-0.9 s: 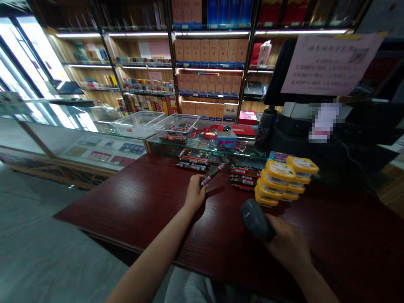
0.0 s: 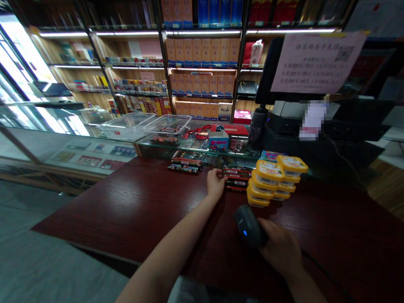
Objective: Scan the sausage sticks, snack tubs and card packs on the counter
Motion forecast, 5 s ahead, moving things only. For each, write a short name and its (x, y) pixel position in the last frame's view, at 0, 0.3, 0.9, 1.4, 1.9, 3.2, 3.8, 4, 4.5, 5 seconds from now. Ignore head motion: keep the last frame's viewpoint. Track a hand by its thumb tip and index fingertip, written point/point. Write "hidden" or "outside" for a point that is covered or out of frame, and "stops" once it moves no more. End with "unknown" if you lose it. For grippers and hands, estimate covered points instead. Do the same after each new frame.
wrapped sausage stick: (183, 169) (183, 169) (186, 172) (190, 172) (206, 175) (211, 177) (234, 165) (234, 169) (234, 169) hidden
left hand: (226, 178)/(224, 172) (226, 179)/(227, 175) (177, 173)/(181, 168) (177, 177)/(180, 173) (197, 188)/(200, 181) (201, 184)/(203, 180) (226, 167)/(230, 162) (216, 169)/(219, 163) (217, 175)/(219, 168) (178, 167)/(183, 163)
right hand: (263, 237)/(254, 225) (263, 236)/(254, 225) (263, 236)/(255, 224) (262, 234)/(254, 224) (251, 238)/(245, 222) (258, 234)/(251, 224) stops

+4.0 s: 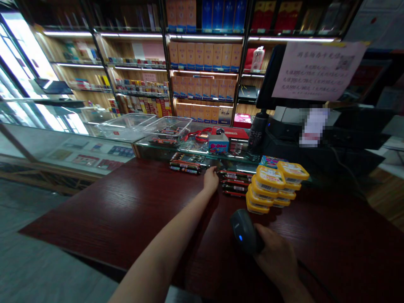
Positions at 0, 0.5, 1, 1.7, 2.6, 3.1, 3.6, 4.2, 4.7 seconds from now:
wrapped sausage stick: (184, 170) (184, 170) (186, 171) (189, 167) (201, 181) (201, 181) (210, 176) (232, 169) (236, 171)
left hand: (216, 173)/(219, 167) (216, 179)/(219, 172) (177, 170)/(182, 166) (183, 174)/(185, 171) (193, 191)/(195, 187) (193, 191)/(195, 186) (200, 181)/(204, 177) (221, 168)/(221, 162) unknown
right hand: (258, 242)/(251, 230) (259, 243)/(250, 232) (258, 242)/(250, 231) (256, 241)/(248, 229) (233, 244)/(233, 234) (244, 243)/(240, 229) (255, 239)/(249, 229) stops

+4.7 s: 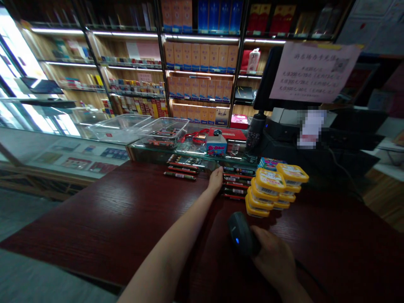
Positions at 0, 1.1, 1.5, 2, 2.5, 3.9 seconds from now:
wrapped sausage stick: (180, 176) (187, 177) (199, 183) (198, 185) (197, 183) (234, 175)
right hand: (255, 244)/(248, 233) (257, 244)/(250, 234) (253, 247)/(247, 233) (236, 255)/(232, 243) (258, 248)/(250, 235) (258, 244)/(250, 232)

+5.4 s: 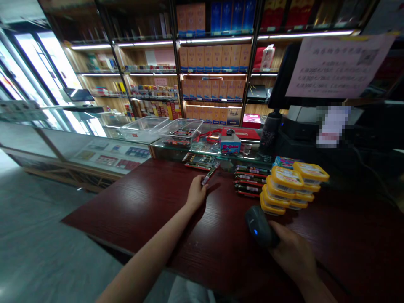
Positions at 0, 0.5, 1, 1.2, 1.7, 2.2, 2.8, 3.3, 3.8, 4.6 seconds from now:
handheld barcode scanner: (261, 227) (253, 229) (250, 229) (254, 227) (261, 226) (262, 227) (262, 229) (259, 228) (260, 227) (260, 224)
wrapped sausage stick: (209, 175) (212, 180) (213, 180) (212, 179) (228, 174) (248, 171) (249, 172) hidden hidden hidden
wrapped sausage stick: (197, 167) (197, 167) (197, 167) (197, 167) (197, 167) (197, 167) (197, 167) (201, 168) (208, 170) (224, 181)
left hand: (206, 185)/(207, 179) (206, 192)/(207, 185) (207, 192)/(208, 185) (207, 191)/(208, 185) (220, 180)/(223, 175) (240, 174)/(241, 166) (226, 176)/(228, 169) (194, 168)/(197, 165) (204, 176)/(204, 174) (216, 194)/(217, 189)
right hand: (273, 238)/(265, 225) (250, 244)/(246, 229) (249, 244)/(244, 230) (264, 241)/(257, 230) (273, 238)/(265, 225) (273, 237)/(265, 225) (274, 239)/(265, 226) (273, 239)/(265, 226) (273, 237)/(265, 226) (258, 238)/(255, 225)

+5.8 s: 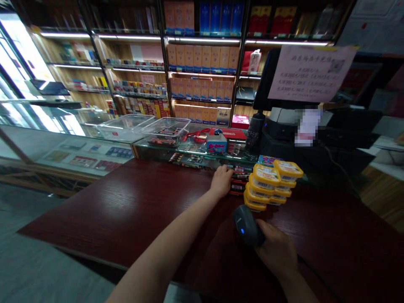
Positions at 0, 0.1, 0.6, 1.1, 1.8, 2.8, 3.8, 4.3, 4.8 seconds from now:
dark wrapped sausage stick: (193, 166) (193, 166) (193, 166) (193, 166) (187, 169) (207, 185) (217, 169) (234, 167) (237, 168)
left hand: (230, 179)/(234, 175) (233, 179)/(236, 174) (223, 183)/(227, 175) (185, 174)/(187, 169) (179, 172)/(179, 170) (199, 197)/(200, 191) (209, 175)/(212, 170) (225, 166)/(226, 161) (225, 168)/(227, 166)
right hand: (259, 236)/(252, 226) (259, 236)/(253, 226) (259, 238)/(253, 227) (261, 238)/(254, 227) (258, 235)/(252, 223) (241, 237)/(240, 225) (254, 235)/(247, 224) stops

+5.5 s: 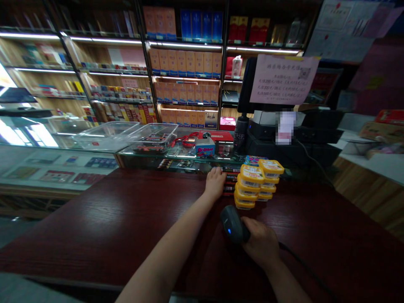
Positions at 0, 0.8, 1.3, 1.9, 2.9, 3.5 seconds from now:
dark wrapped sausage stick: (229, 171) (200, 186) (200, 187) (181, 178) (175, 171) (175, 173)
left hand: (223, 179)/(225, 178) (192, 195)/(192, 192) (191, 196)/(191, 193) (173, 181)/(173, 180) (183, 180)/(185, 172) (223, 183)/(224, 183)
right hand: (246, 233)/(239, 223) (237, 239)/(235, 226) (235, 240)/(234, 228) (247, 236)/(239, 226) stops

